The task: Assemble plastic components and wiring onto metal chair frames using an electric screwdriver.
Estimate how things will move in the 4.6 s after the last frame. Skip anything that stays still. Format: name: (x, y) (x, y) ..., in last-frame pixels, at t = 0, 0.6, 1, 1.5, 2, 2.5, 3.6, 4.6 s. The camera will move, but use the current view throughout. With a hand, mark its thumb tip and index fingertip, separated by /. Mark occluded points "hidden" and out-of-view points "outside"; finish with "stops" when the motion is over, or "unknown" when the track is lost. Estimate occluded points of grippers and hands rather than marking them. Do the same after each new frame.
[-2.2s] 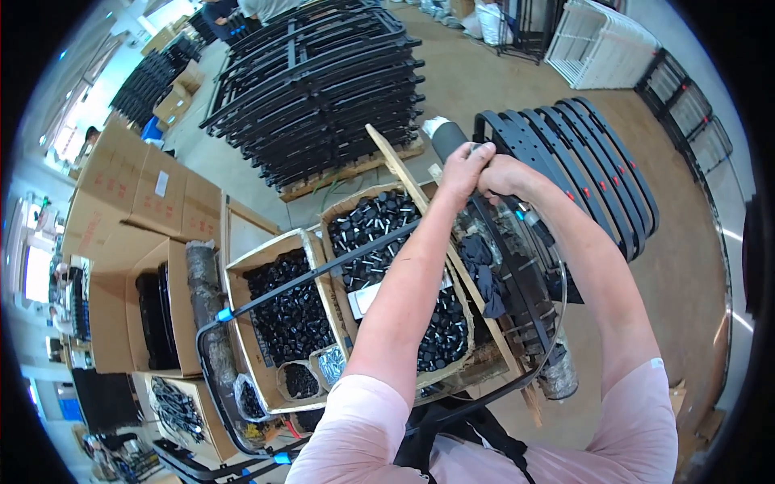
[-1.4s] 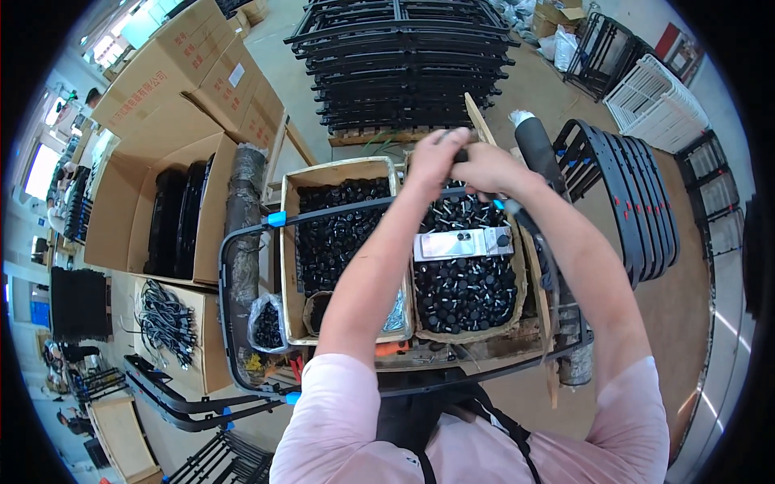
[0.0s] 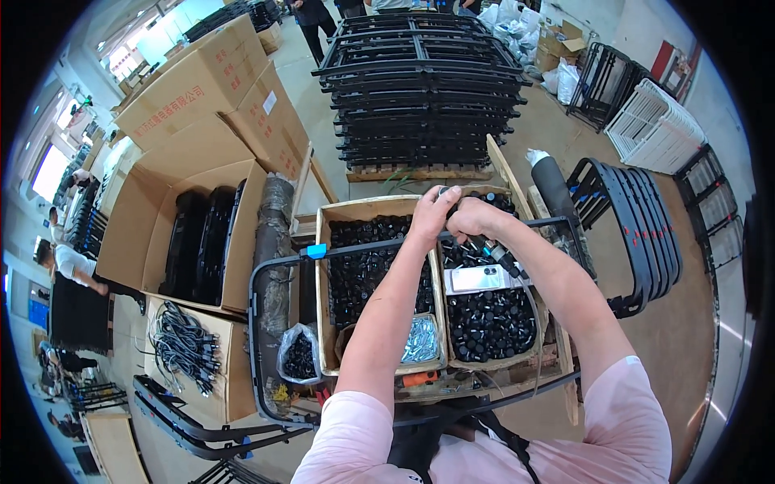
black pneumatic screwdriver: (464, 227) (467, 224) (510, 383) (496, 429) (485, 430) (481, 423) (421, 381) (329, 316)
left hand: (455, 189)/(456, 196) (459, 180)/(458, 188) (523, 363)/(520, 360) (506, 418)/(502, 410) (493, 419)/(491, 409) (491, 411)/(490, 406) (398, 354)/(407, 357) (323, 295)/(323, 307)
right hand: (455, 231)/(457, 235) (457, 228)/(462, 229) (508, 394)/(524, 391) (492, 442)/(504, 440) (484, 444)/(493, 432) (479, 440)/(484, 429) (435, 410)/(440, 372) (341, 335)/(338, 304)

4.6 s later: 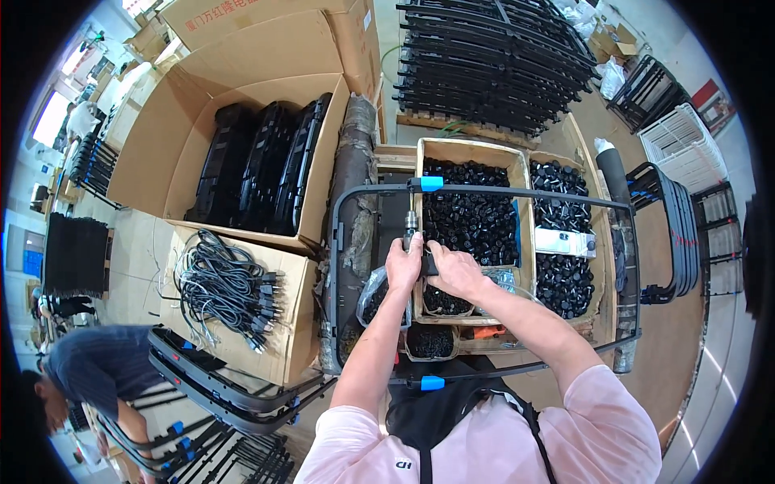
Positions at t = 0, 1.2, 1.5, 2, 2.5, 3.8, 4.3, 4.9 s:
black pneumatic screwdriver: (420, 258) (419, 249) (418, 254) (423, 258) (434, 256) (433, 245) (434, 250) (440, 285)
left hand: (418, 234)/(408, 247) (421, 228)/(401, 236) (422, 232)/(397, 238) (428, 238)/(405, 244) (439, 238)/(415, 242) (438, 228)/(413, 230) unknown
right hand: (433, 280)/(434, 246) (427, 273)/(429, 251) (424, 277)/(425, 252) (433, 281)/(438, 256) (448, 279)/(450, 249) (443, 270)/(444, 248) (442, 275)/(443, 251) (454, 311)/(454, 282)

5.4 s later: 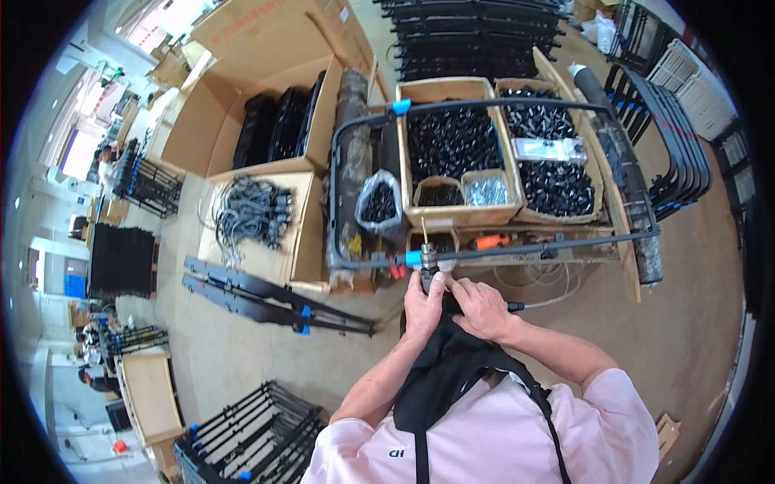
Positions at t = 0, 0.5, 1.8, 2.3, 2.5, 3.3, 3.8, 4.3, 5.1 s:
black pneumatic screwdriver: (436, 283) (423, 328) (417, 317) (415, 323) (420, 327) (430, 317) (433, 313) (432, 315) (446, 338)
left hand: (439, 274)/(434, 278) (419, 311)/(417, 319) (417, 297)/(414, 306) (415, 303)/(413, 310) (418, 308)/(417, 316) (430, 301)/(429, 310) (432, 295)/(427, 304) (433, 295)/(430, 303) (448, 315)/(444, 325)
right hand: (455, 317)/(449, 282) (438, 351)/(433, 321) (429, 339)/(428, 322) (428, 346)/(427, 327) (430, 350)/(430, 331) (441, 345)/(445, 311) (443, 339)/(449, 300) (443, 338)/(442, 319) (454, 358)/(453, 332)

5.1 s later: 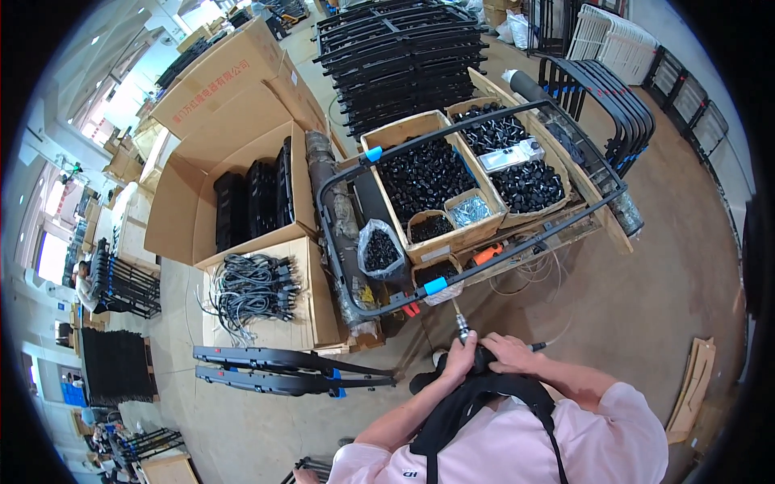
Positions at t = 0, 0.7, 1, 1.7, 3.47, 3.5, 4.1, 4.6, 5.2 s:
black pneumatic screwdriver: (477, 351) (559, 250) (552, 235) hidden (568, 233) stops
black threaded knob: hidden hidden hidden hidden (599, 193) (600, 194) (626, 197) stops
left hand: (472, 330)/(470, 342) (519, 225)/(516, 225) (508, 198)/(503, 187) (494, 204)/(493, 195) (534, 102)/(537, 99) (534, 101)/(537, 98) (536, 103)/(536, 99) (535, 97)/(535, 97) (545, 105)/(543, 101)
right hand: (493, 364)/(482, 342) (560, 257)/(567, 241) (558, 242)/(563, 231) (549, 206)/(545, 207) (600, 198)/(598, 192) (601, 198)/(600, 192) (627, 203)/(627, 194) (622, 204)/(623, 197) (621, 199)/(626, 198)

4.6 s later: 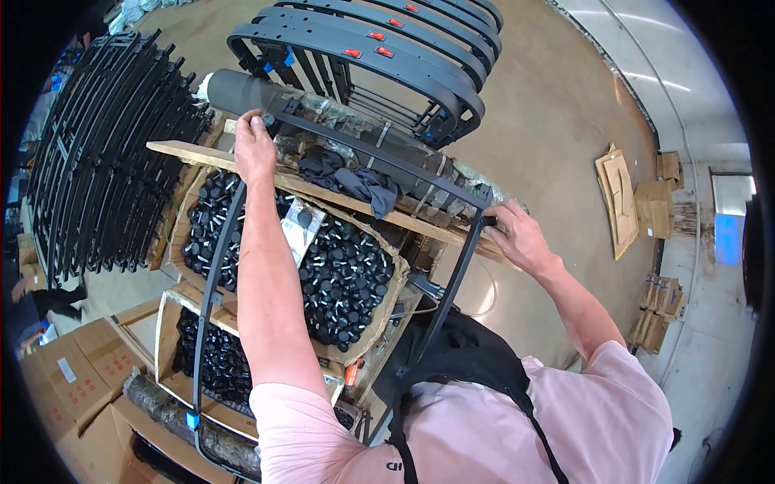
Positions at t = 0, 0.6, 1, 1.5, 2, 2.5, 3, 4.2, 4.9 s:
black threaded knob: (265, 120) (253, 134) (241, 140) (255, 132) (257, 137) (250, 140) (254, 132) hidden hidden
left hand: (260, 117)/(261, 111) (283, 122)/(277, 114) (281, 122)/(273, 113) (275, 119)/(269, 111) (276, 119)/(273, 110) (271, 119)/(271, 110) (289, 116)/(251, 100) (283, 130)/(271, 119) (280, 126)/(272, 115)
right hand: (494, 233)/(492, 216) (490, 218)/(495, 205) (494, 224)/(506, 207) (503, 229)/(504, 210) (511, 232)/(509, 222) (504, 227)/(504, 211) (483, 222)/(502, 217) (482, 220)/(499, 215) (482, 220)/(497, 213)

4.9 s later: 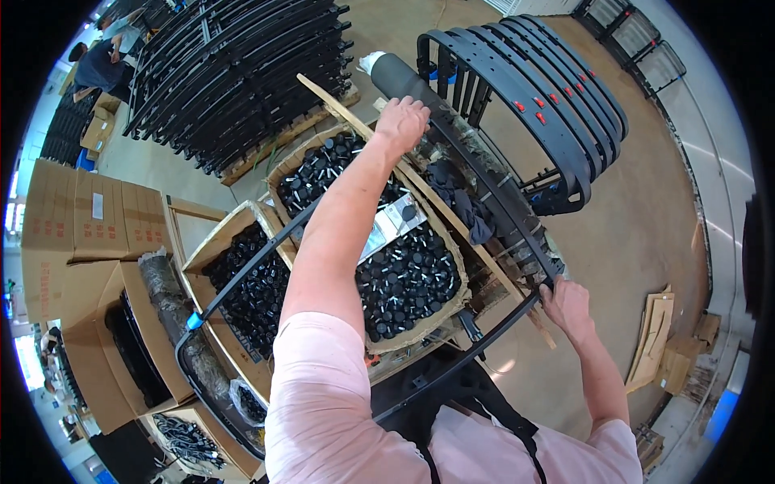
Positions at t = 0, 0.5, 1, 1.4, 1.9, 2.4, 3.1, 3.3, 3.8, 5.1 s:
black threaded knob: hidden hidden hidden (361, 204) (366, 316) (356, 387) (360, 403) (374, 401) (384, 403) (396, 394)
black threaded knob: hidden hidden hidden hidden (367, 291) (282, 226) (275, 221) (274, 223) (263, 221) (270, 224)
left hand: (432, 128)/(429, 116) (388, 179)/(374, 180) (383, 168)/(384, 179) (359, 194)/(365, 198) (364, 305)/(371, 302) (360, 395)/(360, 379) (367, 409)/(359, 392) (380, 407)/(370, 391) (392, 410)/(380, 395) (410, 403)/(412, 388)
right hand: (547, 289)/(561, 290) (547, 290)/(559, 291) (546, 290)/(560, 290) (537, 278)/(547, 269) (374, 295)/(363, 281) (290, 226)/(277, 223) (273, 226)/(283, 210) (270, 232)/(285, 214) (264, 227)/(272, 210) (287, 232)/(284, 218)

